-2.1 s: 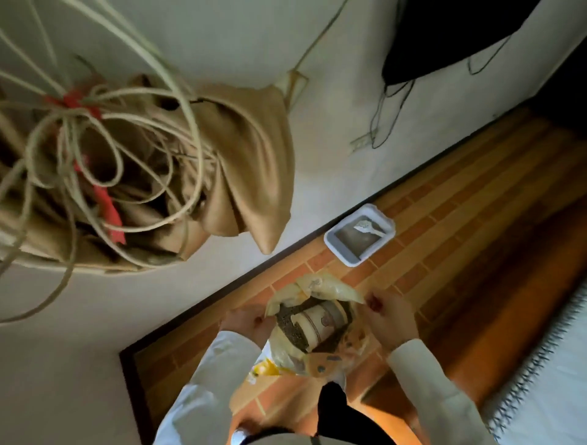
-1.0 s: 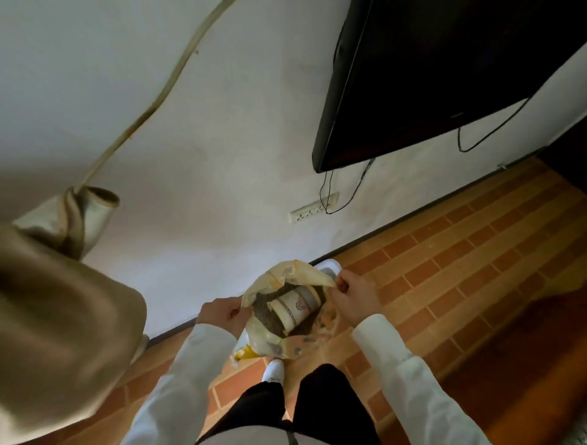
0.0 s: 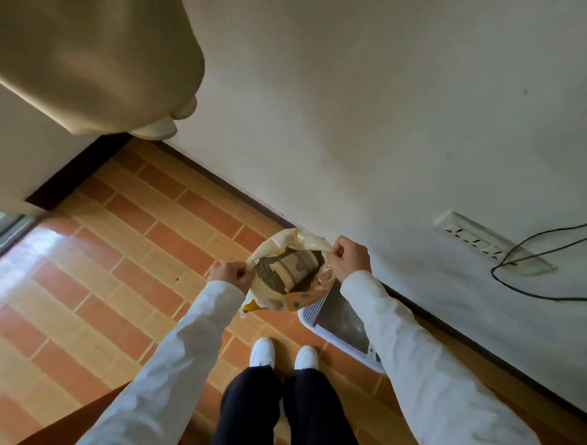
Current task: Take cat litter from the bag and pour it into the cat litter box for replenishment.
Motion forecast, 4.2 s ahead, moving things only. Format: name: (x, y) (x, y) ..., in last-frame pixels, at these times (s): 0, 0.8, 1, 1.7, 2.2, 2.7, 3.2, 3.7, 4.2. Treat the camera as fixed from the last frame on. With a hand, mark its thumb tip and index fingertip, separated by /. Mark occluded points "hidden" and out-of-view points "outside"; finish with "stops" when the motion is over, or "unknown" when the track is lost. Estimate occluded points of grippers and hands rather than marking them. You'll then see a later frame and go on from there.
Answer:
yellow plastic bag of cat litter: (288, 271) (282, 267) (284, 270) (285, 273) (284, 274) (287, 275) (294, 282) (296, 284) (298, 285)
printed paper cup: (294, 268) (283, 265) (284, 268) (287, 271) (287, 270) (292, 277) (304, 283) (335, 297) (347, 299)
left hand: (247, 269)/(245, 280) (267, 271)/(262, 276) (270, 274)/(265, 278) (275, 280)/(269, 285) (277, 281)/(272, 287) (282, 284)/(277, 288) (291, 292)/(287, 296) stops
right hand: (329, 253)/(336, 258) (301, 252)/(304, 255) (300, 255)/(305, 254) (286, 279)/(294, 261) (286, 281)/(296, 260) (291, 280)/(300, 264) (307, 288)/(312, 271) (335, 301)/(345, 289) (342, 302)/(355, 295)

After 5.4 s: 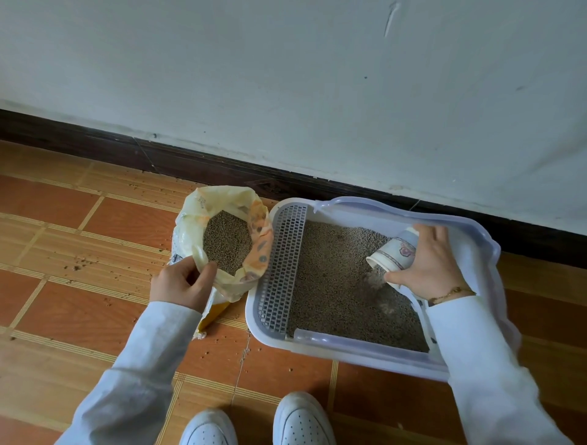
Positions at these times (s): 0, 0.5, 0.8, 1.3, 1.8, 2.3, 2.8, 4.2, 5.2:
yellow plastic bag of cat litter: (223, 245) (221, 244) (213, 245) (190, 239) (196, 237) (210, 242) (220, 246) (218, 245) (196, 241)
printed paper cup: (395, 256) (385, 230) (263, 211) (210, 239) (219, 241) (260, 218) (379, 261) (348, 213) (220, 246)
left hand: (212, 264)/(208, 282) (211, 263)/(207, 282) (208, 264)/(200, 288) (193, 260)/(186, 282) (195, 261)/(193, 283) (207, 261)/(202, 283) (210, 261)/(206, 279) (207, 261)/(205, 281) (200, 264)/(195, 285)
right hand: (386, 278)/(412, 228) (372, 256)/(405, 205) (253, 244)/(283, 179) (230, 241)/(215, 200) (207, 257)/(232, 217) (267, 218)/(273, 211) (370, 265)/(388, 256) (329, 235)/(375, 185) (223, 267)/(223, 225)

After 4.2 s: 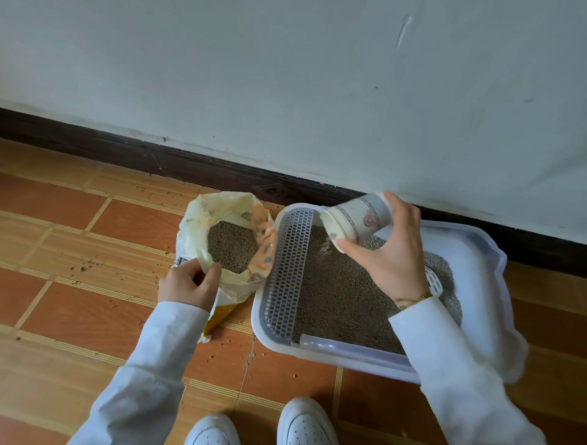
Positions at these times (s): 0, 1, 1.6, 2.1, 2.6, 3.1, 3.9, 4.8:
yellow plastic bag of cat litter: (227, 250) (204, 245) (208, 246) (225, 250) (228, 250) (228, 250) (226, 250) (200, 248)
printed paper cup: (356, 219) (227, 250) (239, 236) (348, 255) (371, 259) (393, 258) (371, 231) (213, 251)
left hand: (215, 265)/(212, 285) (208, 268)/(203, 289) (208, 269)/(202, 291) (211, 269)/(208, 287) (213, 269)/(209, 287) (213, 270)/(205, 289) (212, 270)/(209, 288) (183, 275)/(187, 289)
right hand: (338, 242)/(383, 192) (230, 272)/(230, 229) (247, 240)/(259, 213) (349, 266)/(364, 232) (373, 269)/(390, 234) (395, 268)/(412, 235) (365, 260)/(385, 201) (207, 272)/(217, 217)

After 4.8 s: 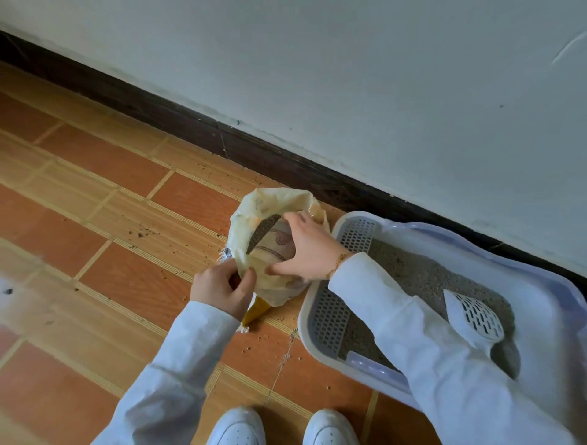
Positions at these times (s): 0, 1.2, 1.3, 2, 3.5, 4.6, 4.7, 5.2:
yellow plastic bag of cat litter: (266, 244) (227, 262) (228, 262) (215, 250) hidden hidden hidden outside
printed paper cup: (274, 248) (233, 267) (234, 268) (221, 263) hidden hidden hidden outside
left hand: (249, 270)/(245, 282) (173, 266)/(158, 300) (180, 267)/(164, 301) (147, 248)/(147, 278) unknown
right hand: (268, 269)/(282, 214) (260, 239)/(275, 230) (263, 242)/(278, 236) (257, 219)/(276, 230) unknown

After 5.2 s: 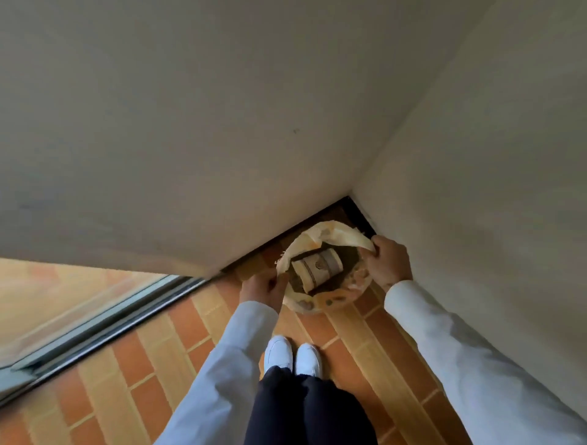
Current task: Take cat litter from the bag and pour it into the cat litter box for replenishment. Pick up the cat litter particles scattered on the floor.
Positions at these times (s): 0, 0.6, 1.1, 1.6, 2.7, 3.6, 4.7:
yellow plastic bag of cat litter: (325, 268) (328, 255) (329, 254) (322, 255) stops
printed paper cup: (317, 269) (325, 253) stops
left hand: (282, 274)/(281, 287) (306, 253)/(305, 261) (305, 258)/(302, 251) (285, 262)/(280, 240) unknown
right hand: (360, 248)/(364, 252) (355, 243)/(359, 243) (351, 250)/(357, 242) (340, 256)/(349, 232) unknown

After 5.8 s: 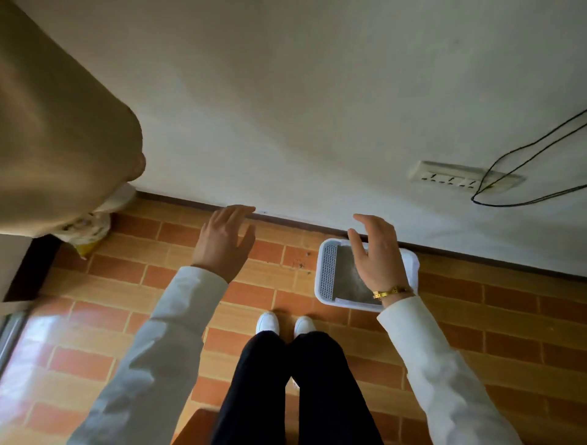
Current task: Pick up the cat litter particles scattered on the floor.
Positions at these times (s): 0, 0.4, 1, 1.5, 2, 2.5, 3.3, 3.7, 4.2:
left hand: (252, 225)/(252, 211) (267, 232)/(268, 222) (276, 246)/(277, 237) (264, 255)/(270, 251) (265, 266)/(272, 262) (266, 268)/(274, 264) (266, 270)/(274, 266) (266, 270)/(274, 266) (255, 268)/(263, 264)
right hand: (349, 232)/(353, 218) (317, 237)/(321, 228) (296, 250)/(300, 247) (292, 262)/(295, 258) (288, 262)/(289, 263) (291, 262)/(295, 258) (289, 263)/(294, 262) (289, 263)/(290, 264) (273, 257)/(276, 257)

